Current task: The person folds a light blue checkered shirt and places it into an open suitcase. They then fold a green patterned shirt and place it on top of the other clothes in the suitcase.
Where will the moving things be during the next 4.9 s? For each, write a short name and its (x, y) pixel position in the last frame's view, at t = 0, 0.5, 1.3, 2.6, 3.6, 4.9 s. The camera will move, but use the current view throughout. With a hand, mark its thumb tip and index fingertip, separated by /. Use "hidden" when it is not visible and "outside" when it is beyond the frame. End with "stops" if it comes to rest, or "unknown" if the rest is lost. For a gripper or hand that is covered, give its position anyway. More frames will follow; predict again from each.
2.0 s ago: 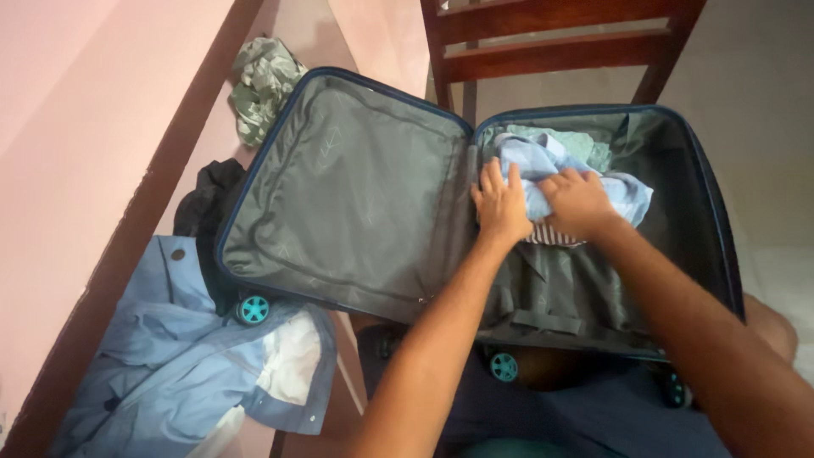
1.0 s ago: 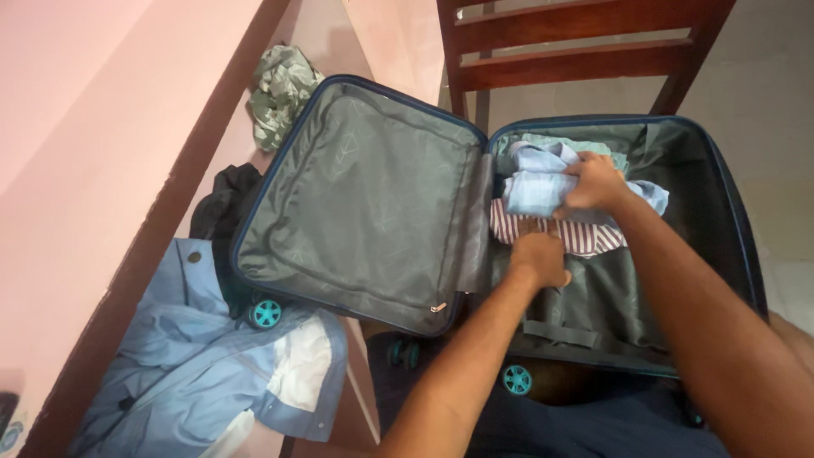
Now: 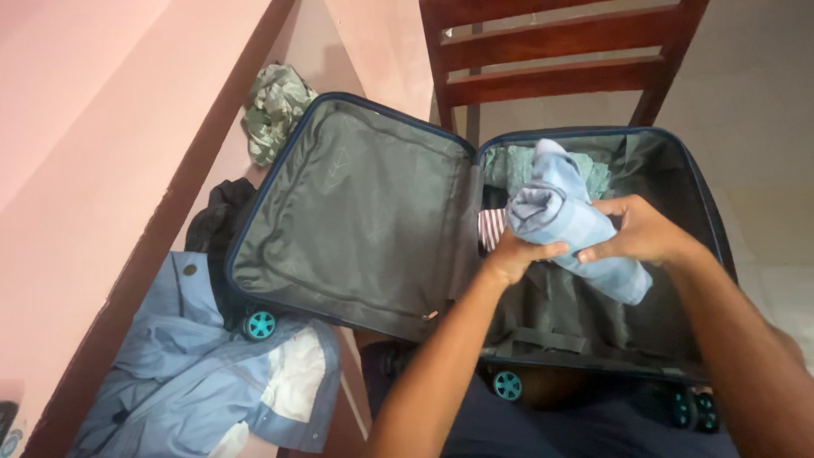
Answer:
light blue checkered shirt: (575, 229) (565, 287) (556, 246) (558, 303) stops
left hand: (561, 252)/(557, 207) (517, 258)/(545, 213) (542, 217)/(513, 196) (541, 333)/(534, 269) (537, 255)/(531, 222) (533, 199)/(525, 174)
right hand: (584, 261)/(573, 224) (585, 204)/(569, 215) (544, 276)/(543, 201) (559, 342)/(549, 268) (539, 250)/(555, 220) (552, 204)/(563, 162)

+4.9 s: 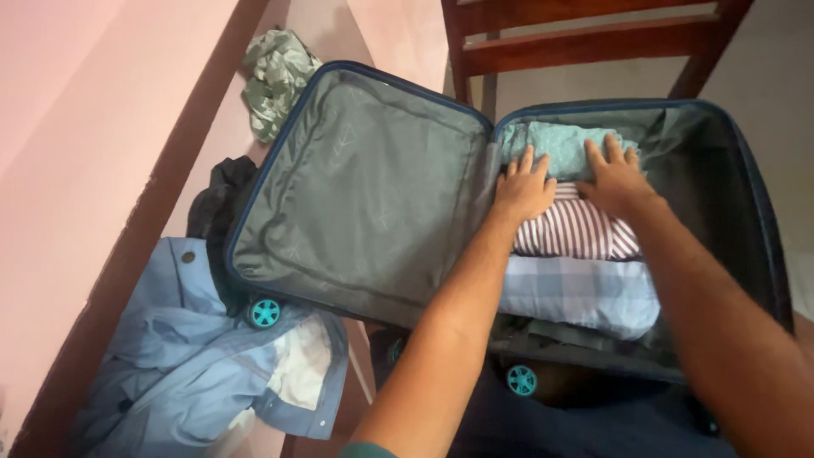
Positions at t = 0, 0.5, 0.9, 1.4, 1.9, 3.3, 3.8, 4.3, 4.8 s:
green patterned shirt: (276, 80) (276, 80) (276, 80) (276, 80) (268, 88) (424, 127) (572, 251) (589, 271) (608, 294)
left hand: (554, 182)/(546, 154) (554, 179)/(539, 182) (439, 106)/(437, 120) (322, 54)/(309, 68) (306, 66)/(303, 97) (448, 164)/(480, 149) (568, 356)/(575, 345) (535, 244)/(529, 235) (494, 230)/(503, 226)
right hand: (575, 188)/(590, 140) (570, 191)/(587, 143) (531, 241)/(540, 216) (525, 290)/(521, 277) (575, 306)/(576, 302) (612, 260)/(595, 243) (612, 244)/(578, 246) (622, 274)/(596, 261) (684, 275)/(632, 232)

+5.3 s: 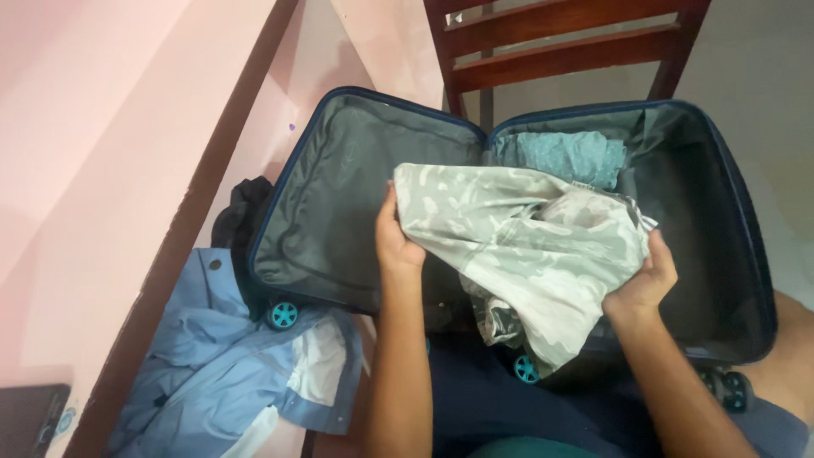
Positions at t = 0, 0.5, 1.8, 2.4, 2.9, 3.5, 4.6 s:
green patterned shirt: (534, 248) (541, 243) (567, 230) (533, 242) (534, 214) (501, 179) (491, 147)
left hand: (393, 189)/(406, 178) (572, 336)/(553, 246) (532, 248)/(504, 165) (521, 222)/(525, 213) (479, 143)/(485, 102) outside (13, 41)/(35, 23)
right hand: (654, 233)/(610, 213) (610, 231)/(582, 219) (636, 168)/(617, 189) (637, 259)/(679, 227) (635, 207)/(657, 194) (570, 207)/(606, 183) (717, 73)/(771, 33)

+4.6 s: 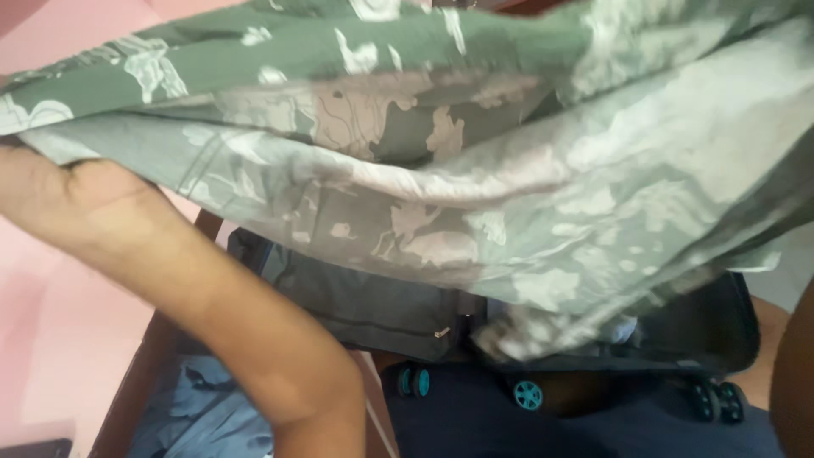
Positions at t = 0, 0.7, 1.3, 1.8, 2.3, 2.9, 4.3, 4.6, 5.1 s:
green patterned shirt: (458, 165) (523, 219) (522, 225) (534, 211) (528, 229) (532, 231) (522, 223) (536, 257) (533, 257)
left hand: outside/(16, 86) (380, 185)/(340, 151) (416, 306)/(422, 269) (393, 211)/(381, 229) (412, 324)/(403, 284) (417, 331)/(427, 323) (322, 292)/(341, 284) (366, 308)/(356, 257) (402, 204)/(370, 174)
right hand: (676, 75)/(721, 35) (582, 171)/(621, 115) (580, 354)/(598, 329) (696, 237)/(699, 229) (609, 318)/(630, 305) (554, 318)/(580, 286) (726, 276)/(729, 262) (688, 300)/(674, 271) (623, 161)/(649, 148)

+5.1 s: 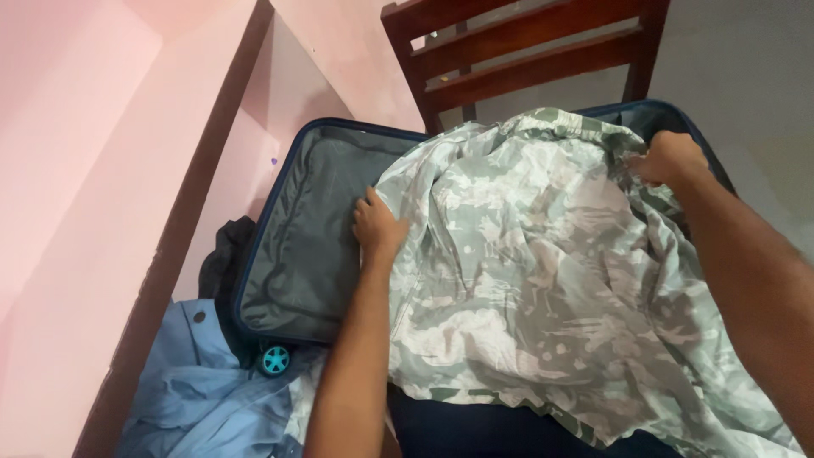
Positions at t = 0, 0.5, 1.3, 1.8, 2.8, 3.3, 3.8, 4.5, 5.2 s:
green patterned shirt: (541, 274) (560, 262) (572, 248) (573, 255) (575, 260) (583, 257) (583, 263) (587, 265) (579, 272)
left hand: (402, 218)/(367, 188) (386, 217)/(367, 191) (427, 277)/(421, 271) (422, 325)/(433, 305) (465, 328)/(450, 314) (446, 302)/(442, 309) (424, 303)/(424, 311) (486, 311)/(465, 288) (492, 345)/(455, 300)
right hand: (634, 172)/(660, 157) (613, 153)/(633, 126) (488, 183)/(478, 189) (468, 230)/(466, 231) (482, 309)/(483, 310) (480, 302)/(484, 295) (480, 294)/(474, 302) (485, 298)/(484, 295) (757, 321)/(748, 325)

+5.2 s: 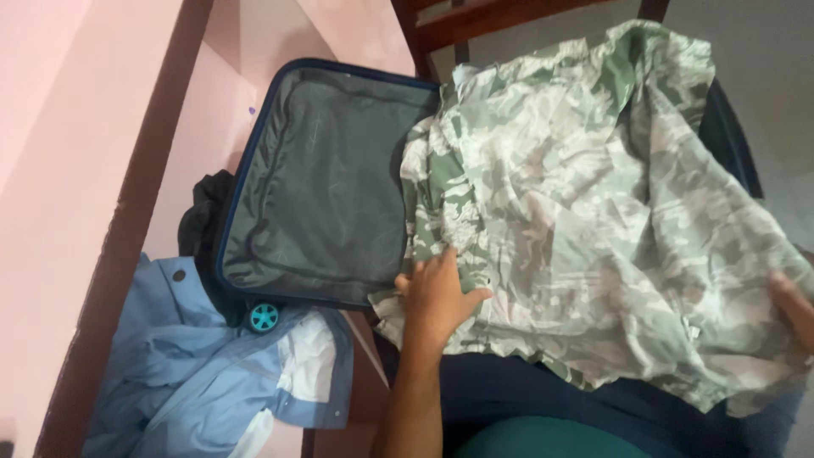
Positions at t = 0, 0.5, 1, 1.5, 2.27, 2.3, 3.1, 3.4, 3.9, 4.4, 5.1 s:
green patterned shirt: (579, 223) (568, 210) (551, 201) (549, 204) (547, 214) (548, 212) (553, 210) (559, 215) (551, 210) stops
left hand: (490, 296)/(453, 252) (584, 240)/(596, 245) (580, 231)/(594, 229) (595, 257)/(573, 232) (647, 286)/(646, 271) (648, 286)/(647, 271) (612, 265)/(617, 269) (603, 269)/(606, 260) (578, 258)/(587, 244) (586, 265)/(584, 241) (613, 299)/(613, 287)
right hand: (754, 268)/(743, 273) (733, 303)/(748, 271) (622, 324)/(656, 283) (663, 425)/(633, 386) (668, 112)/(715, 104) (651, 96)/(711, 79) (614, 60)/(629, 36) (656, 167)/(676, 170) (620, 249)/(615, 257) (628, 293)/(631, 274) (607, 272)/(609, 286)

